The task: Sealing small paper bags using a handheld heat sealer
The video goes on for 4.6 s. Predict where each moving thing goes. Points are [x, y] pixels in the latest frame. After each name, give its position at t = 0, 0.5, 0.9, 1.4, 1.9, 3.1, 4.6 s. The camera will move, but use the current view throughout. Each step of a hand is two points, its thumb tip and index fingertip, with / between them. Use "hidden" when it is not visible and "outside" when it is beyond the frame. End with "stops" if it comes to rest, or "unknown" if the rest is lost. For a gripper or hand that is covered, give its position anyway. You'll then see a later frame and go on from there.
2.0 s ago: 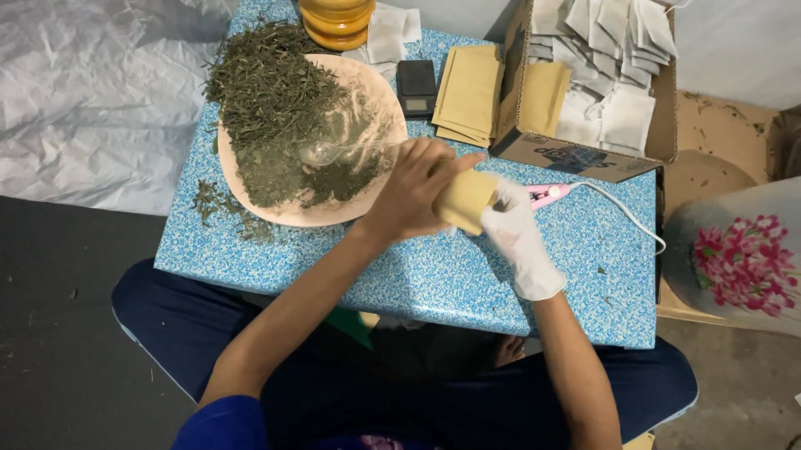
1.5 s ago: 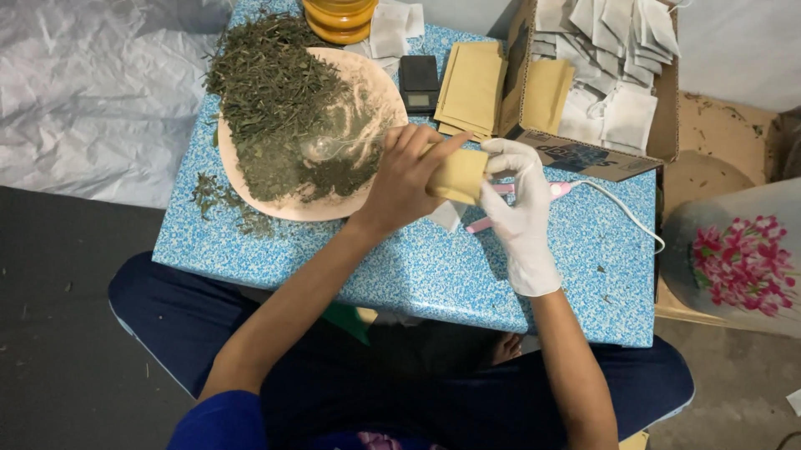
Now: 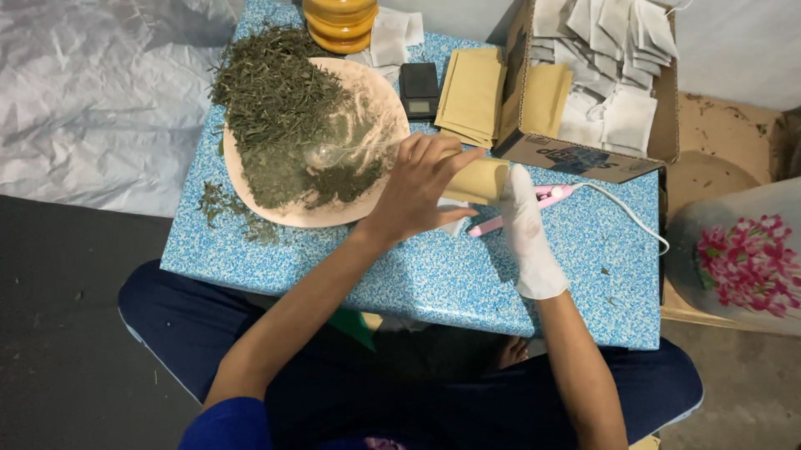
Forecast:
brown paper pouch: [477, 180] [471, 186] [466, 183] [459, 173] [440, 152] [443, 152] [449, 151]
white tea bag: [453, 220] [453, 220] [453, 220] [453, 220] [453, 220] [501, 164] [516, 152]
left hand: [474, 210]/[484, 150] [481, 221]/[481, 148] [480, 212]/[481, 153] [479, 200]/[473, 142] [463, 169]/[447, 128] [464, 173]/[455, 127] [473, 183]/[455, 115]
right hand: [501, 168]/[468, 166] [493, 169]/[468, 174] [488, 176]/[465, 180] [499, 173]/[473, 179] [456, 185]/[474, 151] [503, 157]/[506, 137] [524, 164]/[551, 141]

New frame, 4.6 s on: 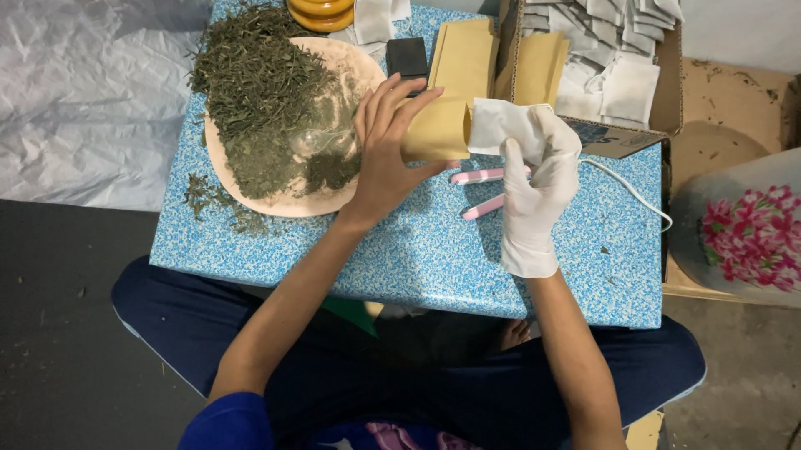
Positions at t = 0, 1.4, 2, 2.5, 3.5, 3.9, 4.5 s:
brown paper pouch: [436, 130] [439, 135] [440, 134] [441, 137] [449, 142] [460, 150] [461, 151]
white tea bag: [502, 127] [495, 136] [493, 139] [487, 140] [481, 149] hidden hidden
left hand: [462, 163]/[440, 91] [463, 175]/[449, 97] [455, 169]/[447, 98] [463, 168]/[448, 103] [474, 164]/[450, 110] [475, 170]/[462, 119] [477, 169]/[463, 120]
right hand: [515, 141]/[543, 116] [499, 153]/[520, 122] [512, 144]/[526, 97] [537, 148]/[494, 101] [543, 146]/[491, 104] [527, 156]/[474, 111] [521, 162]/[474, 110]

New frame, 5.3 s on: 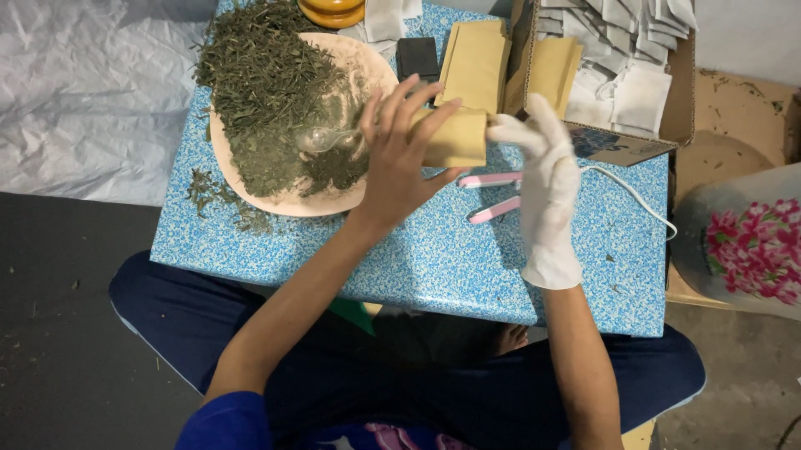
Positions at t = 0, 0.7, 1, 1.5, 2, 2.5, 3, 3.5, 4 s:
brown paper pouch: [452, 138] [469, 152] [474, 159] [473, 174] [472, 168] [476, 155] [466, 153] stops
pink handheld heat sealer: [509, 191] [509, 191] [509, 191] [509, 191] [509, 191] [509, 191] [509, 191] [512, 210] [506, 215]
left hand: [477, 164]/[452, 103] [481, 190]/[466, 121] [461, 158]/[458, 146] [476, 173]/[465, 169] [466, 161]/[451, 169] [459, 147]/[449, 157] [452, 140]/[444, 148] [452, 142]/[447, 141] [452, 142]/[445, 139]
right hand: [563, 160]/[532, 101] [479, 162]/[486, 150] [489, 155]/[518, 115] [468, 173]/[483, 150] [490, 163]/[500, 161] [522, 146]/[513, 140] [536, 195]/[525, 150] [499, 220]/[519, 160] [492, 211]/[521, 160]

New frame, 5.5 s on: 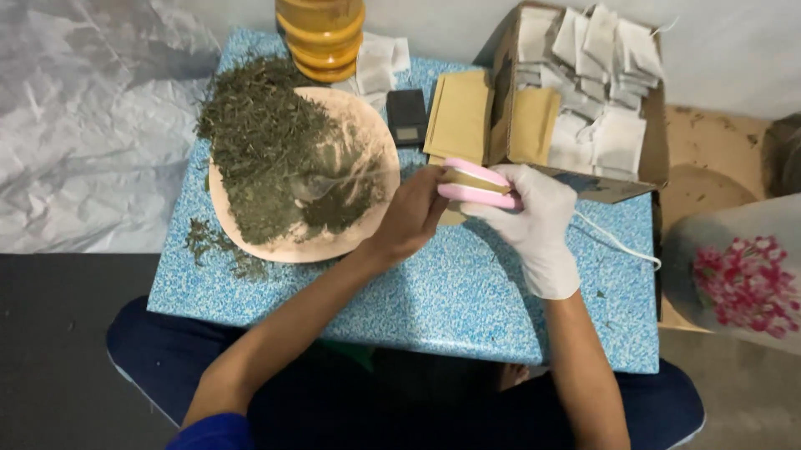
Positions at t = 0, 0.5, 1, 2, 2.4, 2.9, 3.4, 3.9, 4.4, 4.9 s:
brown paper pouch: [456, 200] [458, 212] [442, 208] [447, 207] [444, 207] [456, 212] [475, 216] stops
pink handheld heat sealer: [483, 185] [505, 181] [502, 197] [513, 210] [515, 209] [507, 207] [524, 207] [526, 208] [529, 207] [533, 206]
left hand: [451, 191]/[453, 179] [457, 198]/[458, 182] [472, 210]/[470, 177] [479, 208]/[479, 186] [481, 212]/[478, 187] [481, 222]/[478, 189] [481, 202]/[488, 195] stops
right hand: [457, 212]/[488, 177] [460, 206]/[494, 184] [464, 211]/[491, 191] [510, 194]/[515, 194] [497, 196]/[511, 200] [515, 190]/[516, 197] [521, 183]/[521, 193] [526, 186]/[522, 194] stops

